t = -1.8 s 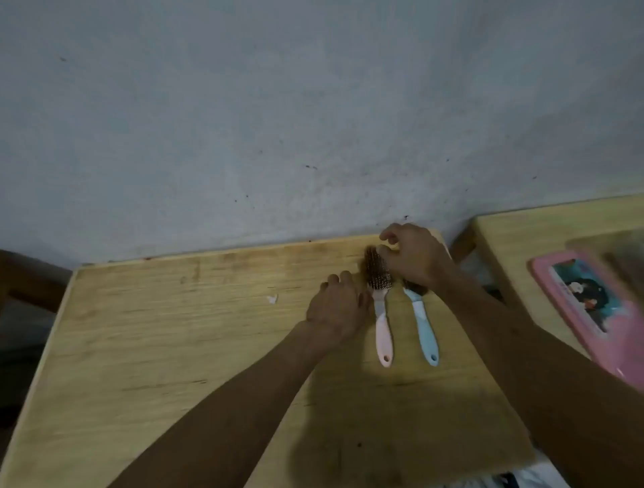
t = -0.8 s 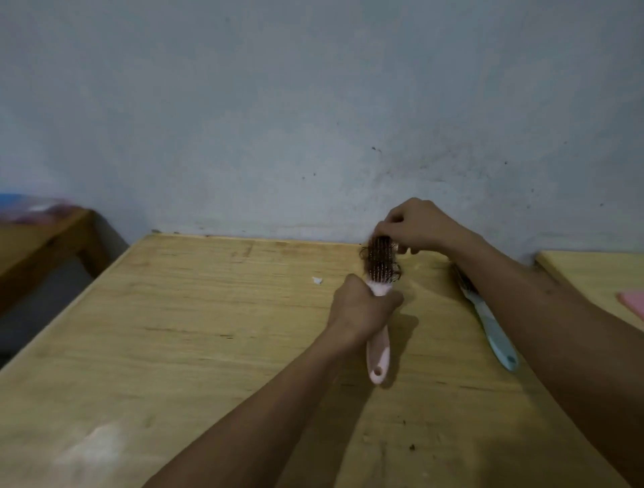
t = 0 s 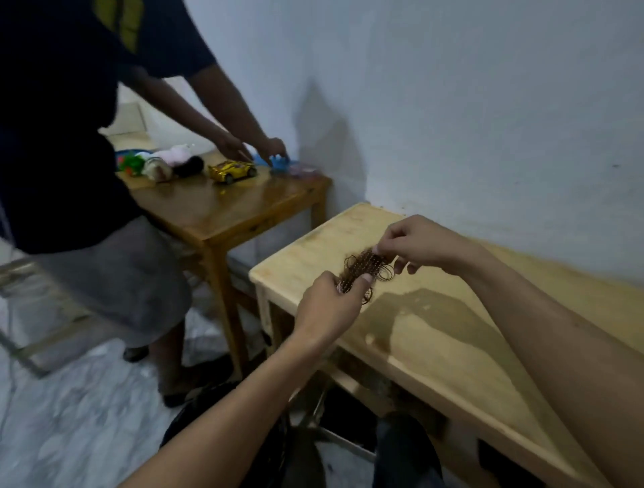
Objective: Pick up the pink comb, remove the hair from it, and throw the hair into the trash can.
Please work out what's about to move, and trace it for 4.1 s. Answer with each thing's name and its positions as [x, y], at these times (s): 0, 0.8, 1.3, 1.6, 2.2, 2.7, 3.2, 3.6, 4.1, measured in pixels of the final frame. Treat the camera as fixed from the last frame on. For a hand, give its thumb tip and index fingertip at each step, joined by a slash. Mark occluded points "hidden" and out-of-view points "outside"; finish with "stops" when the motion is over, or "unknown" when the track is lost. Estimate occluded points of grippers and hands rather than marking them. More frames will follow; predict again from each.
pink hairbrush: [348, 285] [175, 390] [143, 429] [143, 459] outside [122, 452] [153, 447] [136, 452] [134, 446]
tangled brown hair: [364, 268] [199, 367] [163, 399] [159, 421] [104, 457] [124, 417] [160, 408] [142, 411] [139, 407]
left hand: [369, 270]/[348, 286] [204, 371]/[183, 392] [169, 402]/[159, 434] [163, 421]/[157, 463] [112, 451]/outside [130, 411]/[146, 447] [174, 426]/[173, 427] [158, 426]/[156, 433] [156, 421]/[155, 427]
right hand: [375, 252]/[385, 257] [207, 343]/[204, 334] [187, 381]/[190, 387] [201, 377]/[200, 389] [245, 356]/[244, 361] [241, 375]/[239, 382] [204, 376]/[207, 368] [209, 373]/[208, 384] [228, 378]/[221, 369]

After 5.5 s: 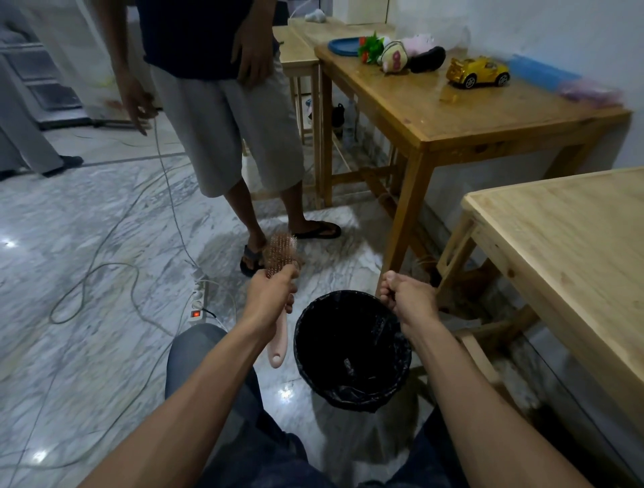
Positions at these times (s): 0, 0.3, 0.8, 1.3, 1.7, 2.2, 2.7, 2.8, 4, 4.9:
pink hairbrush: [279, 284] [320, 290] [329, 289] [303, 281] [321, 282] [306, 286] [308, 276] [315, 273] [295, 270] [331, 290]
tangled brown hair: [281, 253] [333, 263] [345, 264] [307, 254] [337, 256] [315, 260] [316, 249] [326, 245] [302, 244] [347, 276]
left hand: [296, 271]/[290, 274] [327, 296]/[322, 280] [335, 291]/[335, 281] [307, 283]/[309, 279] [327, 286]/[332, 275] [309, 288]/[314, 289] [313, 276]/[316, 279] [319, 273]/[324, 275] [301, 273]/[305, 273] [355, 286]/[341, 292]
right hand: [388, 273]/[379, 275] [378, 265]/[375, 255] [358, 269]/[359, 272] [389, 276]/[383, 293] [374, 247]/[370, 256] [363, 267]/[362, 289] [380, 275]/[373, 280] [383, 268]/[383, 267] [382, 290]/[369, 286] [361, 266]/[361, 259]

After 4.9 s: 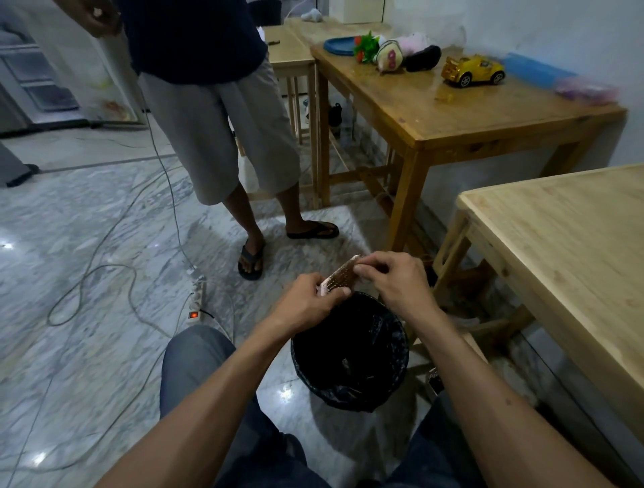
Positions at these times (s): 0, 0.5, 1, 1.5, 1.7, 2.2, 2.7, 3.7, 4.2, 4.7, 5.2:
pink hairbrush: [326, 290] [277, 297] [307, 292] [320, 300] [296, 300] [296, 293] [321, 290] [314, 276] [293, 279] [297, 279] [317, 270]
tangled brown hair: [342, 276] [290, 275] [321, 267] [344, 276] [308, 281] [307, 271] [337, 274] [328, 259] [301, 260] [307, 259] [330, 252]
left hand: [350, 286]/[337, 292] [293, 282]/[290, 303] [320, 292]/[313, 288] [324, 309]/[330, 296] [299, 311]/[305, 306] [300, 302]/[305, 298] [321, 303]/[328, 293] [317, 281]/[323, 276] [295, 285]/[301, 286] [303, 281]/[307, 282] [318, 271]/[325, 264]
right hand: [356, 266]/[355, 258] [419, 240]/[418, 237] [393, 275]/[392, 258] [383, 249]/[381, 250] [413, 240]/[409, 239] [407, 275]/[399, 270] [380, 252]/[382, 247] [361, 265]/[357, 272] [392, 263]/[384, 268] [389, 283]/[382, 282] [347, 265]/[344, 269]

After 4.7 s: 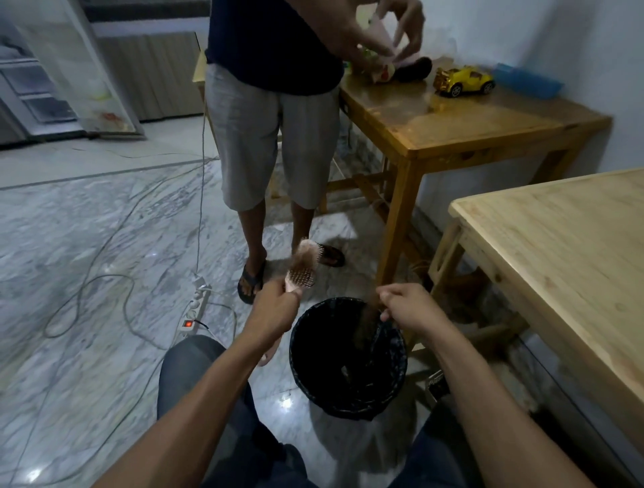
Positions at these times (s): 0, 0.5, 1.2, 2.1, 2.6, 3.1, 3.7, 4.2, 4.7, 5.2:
pink hairbrush: [293, 288] [313, 278] [291, 275] [299, 283] [294, 273] [325, 276] [276, 263] [321, 281] [296, 287] [317, 285]
tangled brown hair: [303, 268] [326, 260] [300, 257] [308, 268] [303, 261] [335, 266] [281, 247] [333, 270] [302, 279] [326, 276]
left hand: [299, 290]/[303, 291] [314, 279]/[321, 272] [294, 276]/[296, 276] [304, 284]/[307, 285] [299, 273]/[303, 281] [322, 276]/[325, 269] [279, 267]/[279, 273] [318, 290]/[327, 280] [293, 304]/[294, 304] [315, 297]/[322, 281]
right hand: [385, 291]/[378, 289] [342, 273]/[340, 277] [366, 268]/[378, 261] [372, 277]/[374, 263] [365, 268]/[363, 278] [346, 280]/[339, 264] [365, 282]/[356, 285] [344, 255]/[347, 241] [400, 245]/[393, 247] [372, 276]/[379, 269]

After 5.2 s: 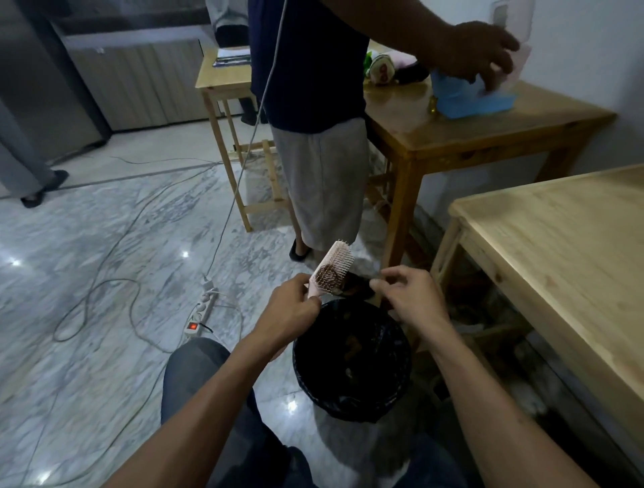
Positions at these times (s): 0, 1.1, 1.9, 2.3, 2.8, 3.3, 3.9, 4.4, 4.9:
pink hairbrush: [318, 287] [319, 284] [281, 294] [313, 289] [317, 288] [286, 275] [326, 281] [309, 290] [308, 292]
tangled brown hair: [327, 278] [329, 269] [289, 286] [324, 279] [337, 278] [387, 305] hidden hidden hidden
left hand: [316, 299]/[322, 283] [321, 296]/[326, 284] [277, 306]/[277, 315] [312, 294]/[313, 286] [318, 295]/[320, 301] [290, 279]/[294, 280] [332, 286]/[334, 272] [302, 297]/[305, 281] [308, 303]/[311, 292]
right hand: [372, 277]/[380, 271] [379, 292]/[379, 280] [396, 248]/[385, 245] [363, 275]/[364, 264] [360, 271]/[356, 279] [398, 298]/[392, 307] [335, 268]/[340, 281] [369, 282]/[365, 293] [356, 272]/[363, 277]

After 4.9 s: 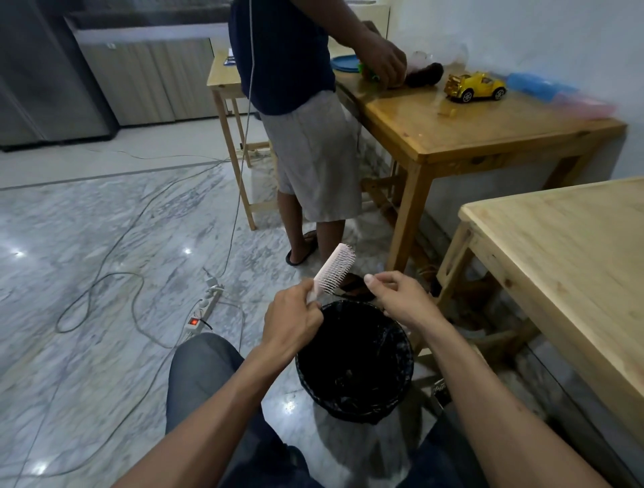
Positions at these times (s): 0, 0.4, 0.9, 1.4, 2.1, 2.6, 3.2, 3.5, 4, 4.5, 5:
pink hairbrush: [316, 290] [327, 292] [314, 295] [337, 268] [636, 239] outside outside outside outside stops
left hand: [316, 301]/[319, 290] [325, 300]/[332, 280] [313, 304]/[310, 291] [338, 278]/[342, 269] [620, 252]/[620, 237] outside outside outside outside outside outside
right hand: [364, 272]/[370, 278] [363, 267]/[362, 273] [364, 303]/[358, 289] [373, 237]/[374, 239] outside outside outside outside outside outside outside

